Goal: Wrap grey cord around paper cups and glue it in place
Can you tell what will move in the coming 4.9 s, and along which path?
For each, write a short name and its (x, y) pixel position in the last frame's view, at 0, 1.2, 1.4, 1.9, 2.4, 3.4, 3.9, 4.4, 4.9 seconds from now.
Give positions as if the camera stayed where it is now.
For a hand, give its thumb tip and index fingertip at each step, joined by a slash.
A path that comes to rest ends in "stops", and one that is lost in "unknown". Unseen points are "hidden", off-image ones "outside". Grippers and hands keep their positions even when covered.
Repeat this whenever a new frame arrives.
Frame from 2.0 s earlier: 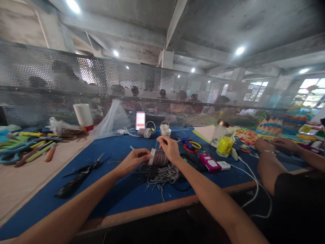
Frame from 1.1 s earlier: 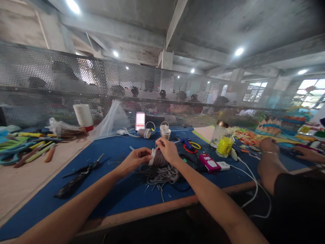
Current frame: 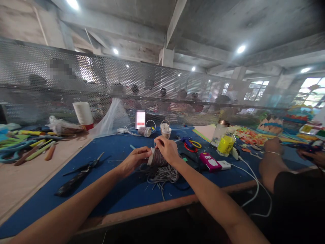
cord-wrapped paper cup: (157, 158) (157, 157) (157, 157) (157, 158) (158, 158) (153, 149) (150, 147) (152, 150) (150, 145)
left hand: (152, 153)/(152, 156) (152, 154)/(152, 157) (152, 154)/(152, 157) (152, 154)/(152, 157) (153, 154)/(152, 157) (146, 146)/(147, 149) (142, 143)/(147, 143) (147, 148)/(146, 151) (144, 145)/(144, 147)
right hand: (156, 140)/(155, 142) (156, 141)/(156, 143) (156, 141)/(156, 143) (156, 141)/(156, 143) (156, 141)/(156, 144) (160, 137)/(159, 133) (154, 144)/(155, 138) (154, 145)/(154, 142) (158, 142)/(156, 146)

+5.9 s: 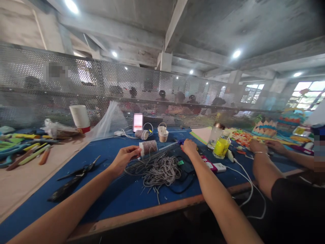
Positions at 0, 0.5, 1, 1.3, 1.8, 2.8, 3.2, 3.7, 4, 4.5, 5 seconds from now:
cord-wrapped paper cup: (148, 148) (145, 145) stops
blue hot glue gun: (182, 143) (184, 134) (160, 138) (156, 146) (155, 147) stops
left hand: (141, 150)/(142, 152) (139, 147)/(140, 148) (137, 146)/(138, 146) stops
right hand: (183, 145)/(187, 142) (182, 135)/(186, 133) (158, 145)/(157, 145) (153, 152)/(154, 152) (152, 154)/(154, 152) (152, 154)/(158, 154) stops

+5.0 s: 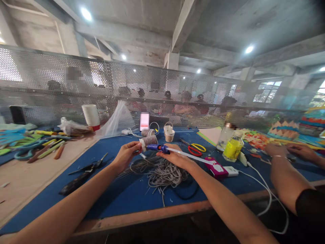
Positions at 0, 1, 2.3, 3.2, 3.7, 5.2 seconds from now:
cord-wrapped paper cup: (149, 142) (148, 143) (150, 142) (154, 145) (156, 144) (159, 154)
blue hot glue gun: (160, 148) (177, 133) (189, 142) stops
left hand: (143, 145)/(144, 146) (141, 145)/(142, 145) (143, 145)/(144, 145) (146, 147)/(147, 148) (149, 152)/(151, 150) (154, 158)/(154, 158)
right hand: (158, 155)/(163, 154) (174, 137)/(175, 137) (162, 148)/(161, 146) (159, 148)/(163, 136) (158, 149)/(161, 136) (158, 148)/(159, 148)

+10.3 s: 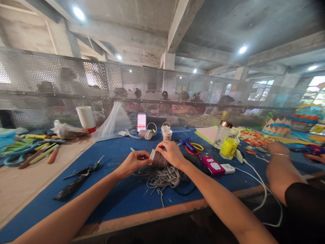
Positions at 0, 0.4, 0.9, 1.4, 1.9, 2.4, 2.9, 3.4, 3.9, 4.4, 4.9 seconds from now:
cord-wrapped paper cup: (158, 159) (158, 160) (155, 152) (153, 151) (152, 149) (150, 144) (150, 144) (149, 143) (147, 142) stops
blue hot glue gun: (186, 142) (186, 142) (186, 142) (186, 142) (186, 142) (186, 142) (186, 142) (187, 142) (183, 129) (159, 145) (158, 146)
left hand: (152, 161)/(152, 162) (153, 161)/(153, 162) (149, 155)/(150, 155) (145, 150)/(148, 151) (146, 151)/(148, 151) (144, 149)/(144, 148) (144, 149)/(144, 148) (143, 148)/(144, 148) (141, 147)/(142, 146) stops
right hand: (157, 149)/(158, 150) (157, 150)/(158, 151) (157, 149)/(158, 144) (154, 156)/(154, 144) (156, 151)/(156, 150) (174, 137)/(172, 137) (187, 144)/(191, 140) (190, 143)/(192, 141) (179, 132)/(180, 133) (157, 151)/(159, 150) (156, 153)/(161, 152)

